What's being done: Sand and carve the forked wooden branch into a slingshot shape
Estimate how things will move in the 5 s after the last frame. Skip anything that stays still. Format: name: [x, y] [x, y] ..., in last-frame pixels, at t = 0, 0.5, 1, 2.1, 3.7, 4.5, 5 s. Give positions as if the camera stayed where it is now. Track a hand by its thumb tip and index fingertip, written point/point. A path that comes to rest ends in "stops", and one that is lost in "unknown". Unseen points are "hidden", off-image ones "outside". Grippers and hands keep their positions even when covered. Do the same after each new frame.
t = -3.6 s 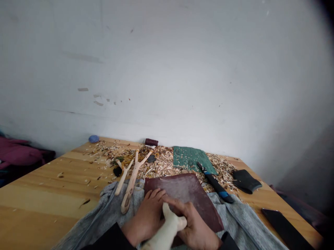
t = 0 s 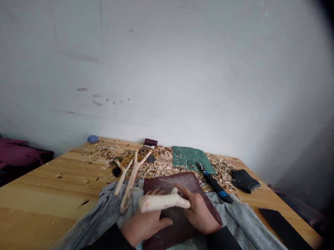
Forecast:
thick pale forked wooden branch: [169, 201] [167, 199] [168, 208] [171, 218] [178, 212] [170, 198] [167, 226]
left hand: [170, 220]/[173, 195] [168, 222]/[171, 195] [168, 218]/[171, 197] [164, 210]/[168, 199] unknown
right hand: [186, 208]/[174, 186] [191, 205]/[179, 184] [180, 211]/[169, 191] [174, 217]/[164, 194] [172, 217]/[165, 196] [187, 206]/[176, 186] [174, 222]/[162, 198]

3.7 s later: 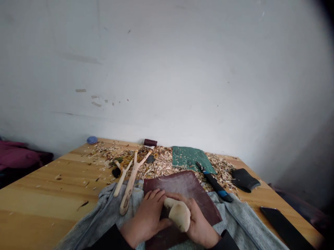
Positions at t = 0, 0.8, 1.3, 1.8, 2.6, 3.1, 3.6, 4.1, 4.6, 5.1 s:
thick pale forked wooden branch: [177, 212] [170, 199] [166, 227] [164, 223] [172, 222] [166, 224] [164, 214] [163, 222] [170, 227] [166, 230]
right hand: [171, 217]/[165, 197] [187, 206]/[176, 186] [174, 222]/[161, 198] [177, 222]/[163, 195] [175, 221]/[163, 200] [177, 223]/[163, 199] [184, 212]/[173, 190] [176, 219]/[164, 197] [173, 226]/[161, 203] unknown

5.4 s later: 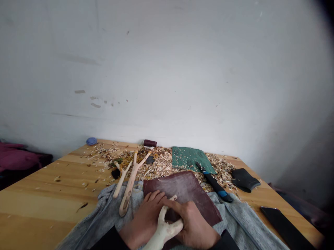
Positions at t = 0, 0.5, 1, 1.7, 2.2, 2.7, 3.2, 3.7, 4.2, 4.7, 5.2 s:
thick pale forked wooden branch: [163, 233] [171, 226] [165, 228] [167, 228] [176, 227] [171, 228] [163, 224] [164, 228] [161, 242] [162, 245] [163, 235]
right hand: [168, 228]/[160, 208] [173, 227]/[161, 204] [172, 227]/[161, 203] [172, 227]/[161, 203] [171, 226]/[160, 205] [173, 226]/[161, 204] [175, 223]/[163, 200] [172, 223]/[163, 201] [166, 238]/[158, 220] [164, 243]/[154, 219] [170, 233]/[158, 206]

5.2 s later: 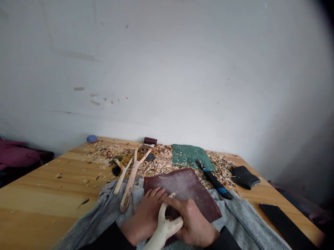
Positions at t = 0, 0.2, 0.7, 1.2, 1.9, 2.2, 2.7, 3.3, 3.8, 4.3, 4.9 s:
thick pale forked wooden branch: [163, 231] [163, 235] [162, 238] [164, 226] [166, 229] [165, 219] [171, 233] [175, 227] [169, 224] [178, 221] [172, 227]
right hand: [170, 229]/[159, 202] [167, 232]/[156, 206] [166, 236]/[155, 208] [173, 225]/[161, 198] [172, 228]/[159, 201] [177, 217]/[166, 194] [169, 234]/[157, 211] [172, 226]/[161, 202] [173, 222]/[163, 198] [173, 220]/[164, 199] [170, 228]/[160, 205]

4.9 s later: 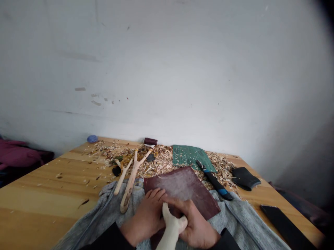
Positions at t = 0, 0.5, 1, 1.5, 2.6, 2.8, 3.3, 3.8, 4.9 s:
thick pale forked wooden branch: [172, 228] [164, 221] [163, 231] [160, 236] [163, 224] [169, 233] [170, 230] [163, 232] [162, 229]
right hand: [170, 229]/[160, 206] [177, 220]/[165, 194] [170, 230]/[159, 203] [168, 237]/[155, 212] [172, 224]/[162, 197] [167, 238]/[156, 209] [170, 233]/[159, 208] [169, 234]/[159, 208] [172, 226]/[162, 201]

